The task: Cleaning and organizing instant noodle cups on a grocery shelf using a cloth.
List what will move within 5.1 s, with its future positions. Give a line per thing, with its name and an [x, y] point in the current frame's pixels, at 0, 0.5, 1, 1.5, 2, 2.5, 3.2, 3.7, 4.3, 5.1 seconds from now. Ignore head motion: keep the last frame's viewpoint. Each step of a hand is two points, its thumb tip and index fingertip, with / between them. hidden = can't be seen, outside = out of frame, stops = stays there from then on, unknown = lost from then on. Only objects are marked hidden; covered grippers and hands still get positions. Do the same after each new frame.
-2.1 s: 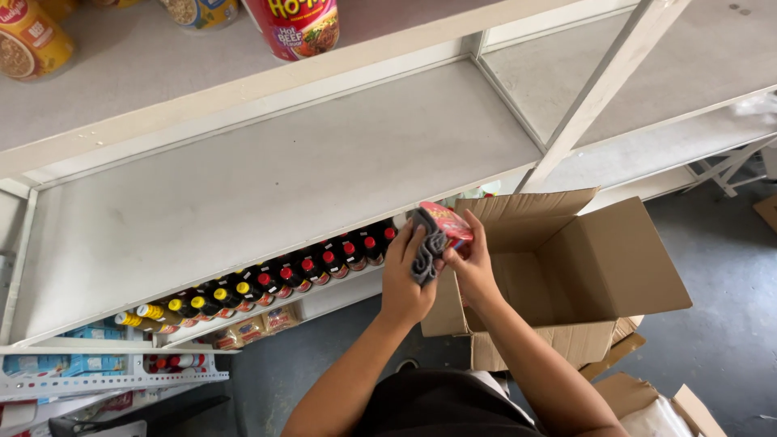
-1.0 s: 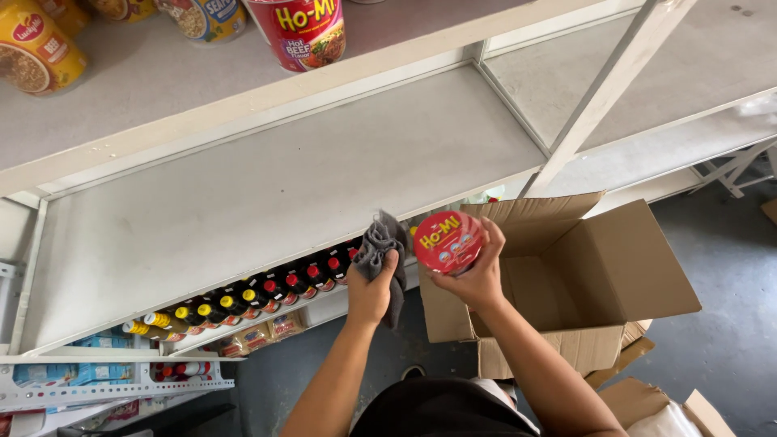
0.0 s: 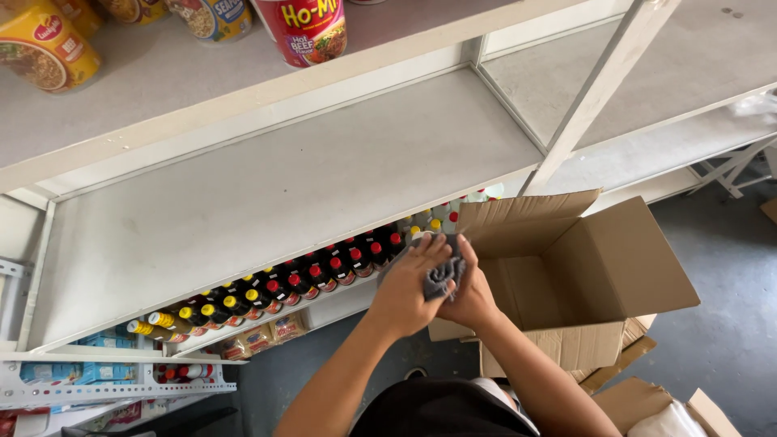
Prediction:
dark gray cloth: [442, 269] [408, 266] [391, 262] [411, 242] [437, 173] outside outside outside outside [509, 200]
red Ho-Mi beef noodle cup: [447, 252] [440, 237] [430, 244] [445, 217] [477, 124] outside outside outside outside hidden
left hand: [451, 284]/[446, 248] [419, 259]/[415, 249] [393, 236]/[401, 229] [426, 243]/[415, 229] [455, 172]/[437, 145] outside outside outside outside [511, 214]/[513, 178]
right hand: [421, 300]/[458, 239] [448, 271]/[482, 212] [443, 265]/[455, 213] [451, 246]/[473, 206] [477, 178]/[502, 121] outside outside outside outside [577, 161]/[582, 137]

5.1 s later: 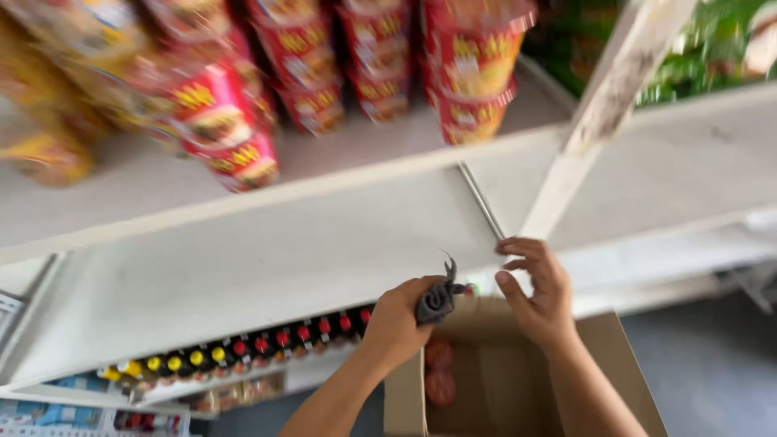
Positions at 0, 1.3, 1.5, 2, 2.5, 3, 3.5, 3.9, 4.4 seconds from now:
dark gray cloth: [436, 299] [416, 368] [417, 367] [415, 363] [422, 363] [398, 351] [395, 350] [360, 347] [349, 359]
red Ho-Mi chicken noodle cup: [439, 387] [419, 368] [420, 370] [440, 351] [458, 345] [434, 343] [424, 336] [396, 344] [382, 347]
left hand: [437, 313]/[442, 277] [423, 368]/[414, 355] [423, 367]/[414, 353] [421, 363]/[412, 354] [435, 364]/[421, 343] [415, 358]/[404, 320] [399, 367]/[394, 330] [365, 346]/[377, 331] [361, 362]/[354, 325]
right hand: [500, 271]/[505, 249] [426, 377]/[418, 363] [426, 372]/[419, 363] [440, 366]/[443, 336] [485, 347]/[478, 314] [453, 349]/[442, 314] [427, 333]/[427, 315] [422, 333]/[427, 305] [397, 359]/[400, 312]

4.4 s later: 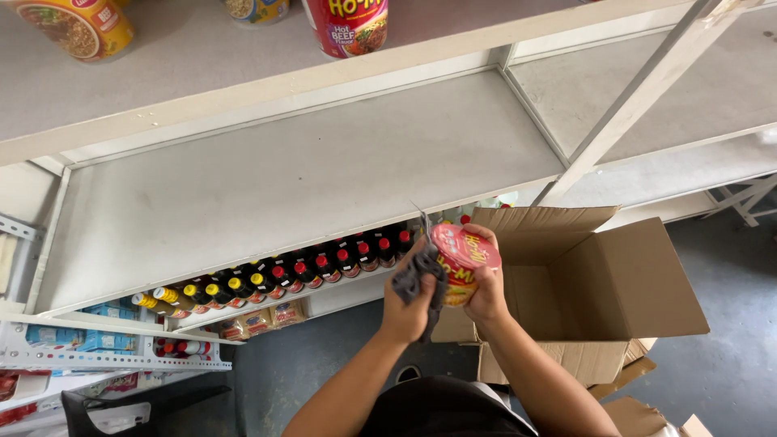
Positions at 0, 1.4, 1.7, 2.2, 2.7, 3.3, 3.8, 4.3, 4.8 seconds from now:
dark gray cloth: [421, 277] [399, 274] [396, 273] [395, 276] [433, 261] [389, 253] [380, 258] [380, 262] [428, 225]
red Ho-Mi chicken noodle cup: [461, 261] [437, 255] [437, 262] [437, 245] [440, 231] [425, 262] [429, 247] [419, 236] [479, 189]
left hand: [436, 279]/[422, 242] [418, 277]/[401, 244] [398, 266]/[404, 244] [386, 271]/[404, 253] [430, 282]/[424, 241] [403, 250]/[395, 238] [380, 247]/[388, 230] [399, 256]/[389, 236] [451, 226]/[432, 200]
right hand: [486, 270]/[467, 228] [444, 260]/[448, 224] [472, 257]/[444, 228] [416, 271]/[471, 231] [413, 268]/[419, 229] [405, 286]/[458, 233] [455, 251]/[439, 215] [436, 237]/[445, 198] [464, 238]/[490, 171]

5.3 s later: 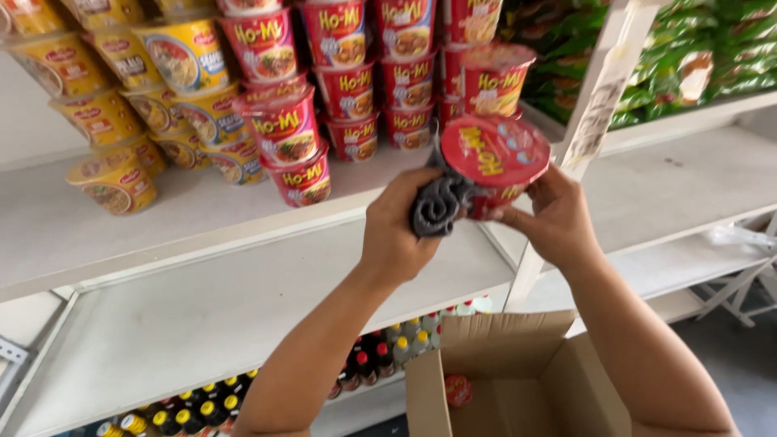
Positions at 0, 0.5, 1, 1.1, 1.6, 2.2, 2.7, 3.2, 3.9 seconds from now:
dark gray cloth: [438, 204] [469, 45] [459, 45] [459, 47] [463, 196] [438, 435] outside outside outside
red Ho-Mi chicken noodle cup: [492, 164] [514, 19] [496, 31] [495, 30] hidden hidden hidden hidden hidden
red Ho-Mi noodle cup with blue label: [456, 390] [456, 390] [456, 390] [456, 390] [456, 390] [456, 390] [449, 389] [396, 414] outside
open brown cardboard box: [510, 382] [510, 382] [510, 382] [510, 382] [510, 382] [522, 415] [515, 421] outside outside
left hand: [456, 214]/[437, 176] [498, 54]/[472, 22] [481, 57]/[456, 31] [480, 56]/[456, 29] [484, 199]/[456, 169] outside/[427, 425] outside outside outside
right hand: [491, 217]/[506, 159] [511, 58]/[518, 11] [495, 56]/[501, 18] [492, 60]/[501, 17] [571, 167]/[611, 132] outside/[652, 433] outside outside outside

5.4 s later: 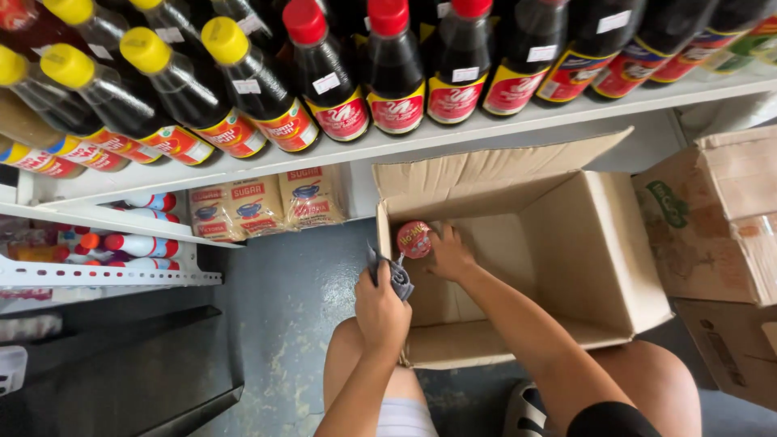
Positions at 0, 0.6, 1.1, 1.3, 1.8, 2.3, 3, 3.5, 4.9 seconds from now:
dark gray cloth: [392, 274] [396, 274] [400, 276] [397, 279] [398, 289] [464, 288] [463, 291] [447, 292] [478, 274]
red Ho-Mi noodle cup with blue label: [415, 239] [415, 234] [411, 236] [412, 243] [448, 271] [495, 286] [501, 273] [492, 269] [508, 272]
left hand: [402, 289]/[383, 261] [402, 289]/[387, 262] [402, 295]/[389, 262] [402, 294]/[387, 263] [428, 296]/[391, 269] [489, 297]/[463, 251] [484, 291]/[452, 248] [457, 279]/[457, 259] [490, 284]/[471, 244]
right hand: [426, 272]/[429, 231] [416, 258]/[415, 224] [407, 256]/[414, 230] [412, 255]/[416, 227] [477, 271]/[451, 229] [524, 265]/[489, 245] [508, 289]/[509, 229] [509, 278]/[520, 227] [480, 300]/[524, 242]

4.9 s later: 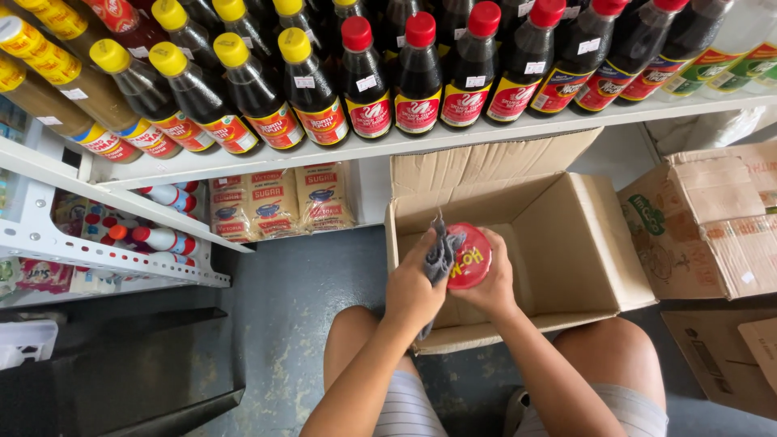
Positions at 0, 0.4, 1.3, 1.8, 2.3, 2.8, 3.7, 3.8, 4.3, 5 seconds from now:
dark gray cloth: [438, 256] [473, 281] [420, 260] [429, 277] [428, 265] [385, 265] [393, 260] [405, 258] [425, 254] [412, 278]
red Ho-Mi noodle cup with blue label: [464, 256] [456, 246] [452, 271] [429, 254] [436, 266] [435, 262] [434, 260] [431, 270] [443, 261] [448, 236]
left hand: [448, 265]/[432, 230] [471, 298]/[467, 259] [433, 257]/[427, 245] [432, 294]/[422, 262] [433, 274]/[424, 244] [393, 250]/[395, 248] [403, 258]/[388, 233] [410, 271]/[398, 233] [435, 266]/[420, 232] [409, 258]/[426, 249]
right hand: [442, 283]/[477, 231] [462, 254]/[479, 226] [445, 308]/[463, 241] [424, 268]/[443, 228] [420, 281]/[428, 239] [428, 302]/[449, 235] [424, 293]/[449, 228] [420, 298]/[436, 235] [426, 293]/[445, 231] [430, 263]/[477, 232]

